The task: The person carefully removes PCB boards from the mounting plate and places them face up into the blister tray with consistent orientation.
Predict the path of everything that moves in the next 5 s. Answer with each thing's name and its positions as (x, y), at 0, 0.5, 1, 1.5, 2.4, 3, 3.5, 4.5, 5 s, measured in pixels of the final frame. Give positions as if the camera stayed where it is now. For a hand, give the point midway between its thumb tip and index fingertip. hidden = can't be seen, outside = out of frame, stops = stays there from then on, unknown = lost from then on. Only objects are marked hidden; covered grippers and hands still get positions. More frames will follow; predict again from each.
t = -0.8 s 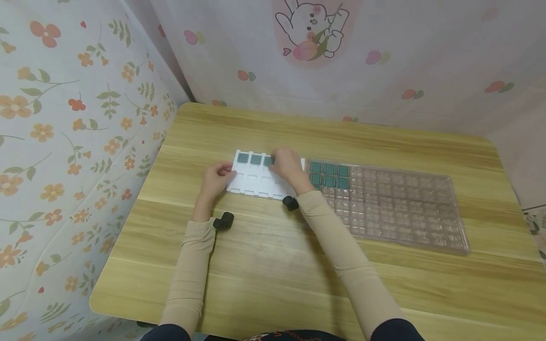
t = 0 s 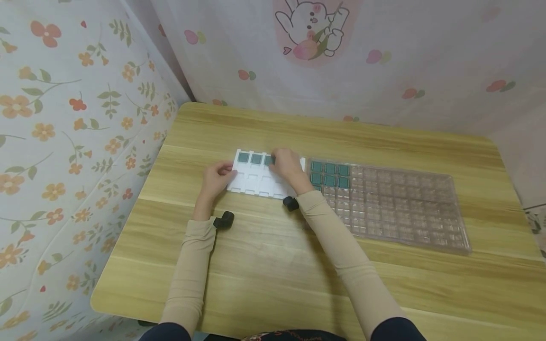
small green square circuit board: (270, 160) (271, 160) (276, 161) (279, 163) (288, 169) (298, 174) (307, 178) (326, 188) (330, 190)
right hand: (274, 161) (276, 161) (280, 161) (284, 163) (292, 170) (303, 175) (311, 181) (330, 189) (335, 193)

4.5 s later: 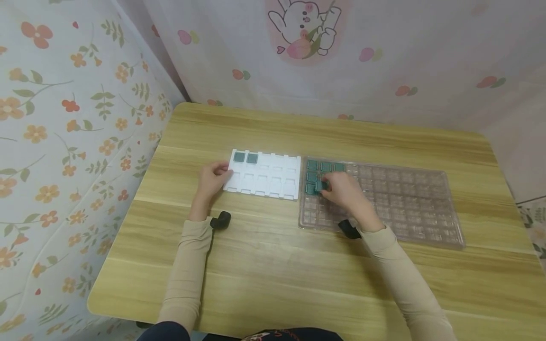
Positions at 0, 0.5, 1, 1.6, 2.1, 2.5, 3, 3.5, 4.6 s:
right hand: (326, 187) (330, 191) (331, 191) (331, 192) (329, 187) (323, 184) (318, 182) (310, 179) (294, 173)

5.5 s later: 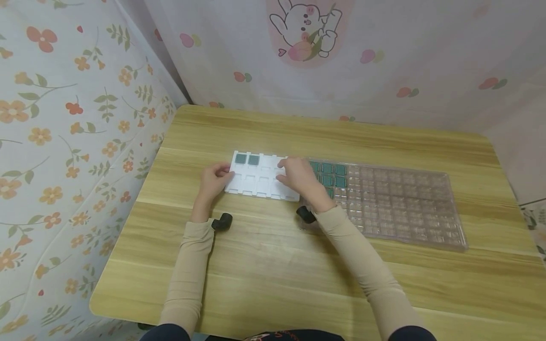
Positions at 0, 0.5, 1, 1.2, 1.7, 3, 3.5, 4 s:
right hand: (280, 172) (271, 168) (268, 167) (266, 166) (262, 160) stops

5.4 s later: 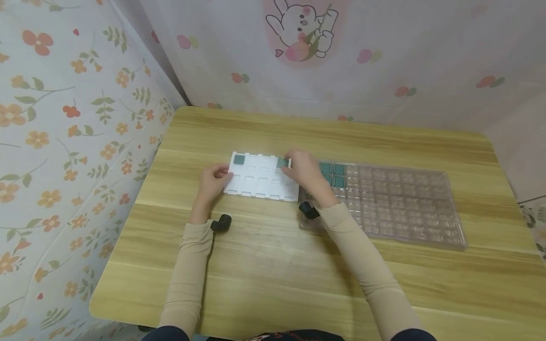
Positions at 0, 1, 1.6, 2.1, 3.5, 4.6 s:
small green square circuit board: (283, 163) (297, 169) (315, 175) (330, 181) (341, 193) (339, 193)
right hand: (286, 163) (301, 169) (318, 175) (334, 182) (346, 194) (347, 190)

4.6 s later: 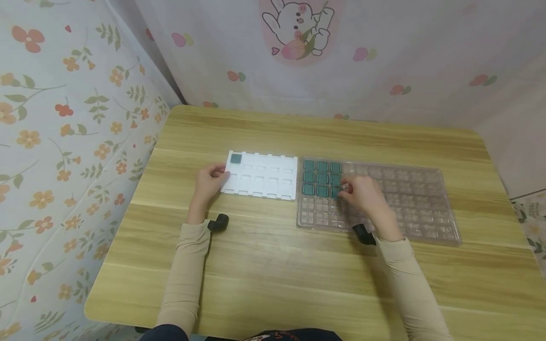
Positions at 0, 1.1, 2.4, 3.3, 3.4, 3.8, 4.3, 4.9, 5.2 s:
right hand: (344, 189) (306, 176) (273, 166) (254, 161) (253, 160) (246, 159) (240, 160) stops

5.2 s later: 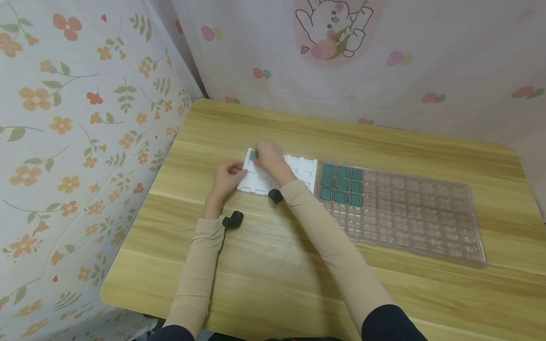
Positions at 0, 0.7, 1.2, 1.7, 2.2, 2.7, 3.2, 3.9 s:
small green square circuit board: (255, 155) (269, 157) (274, 158) (289, 165) (304, 174) (318, 185) (336, 205) (344, 208)
right hand: (259, 158) (272, 161) (277, 161) (292, 166) (307, 176) (322, 188) (340, 206) (348, 211)

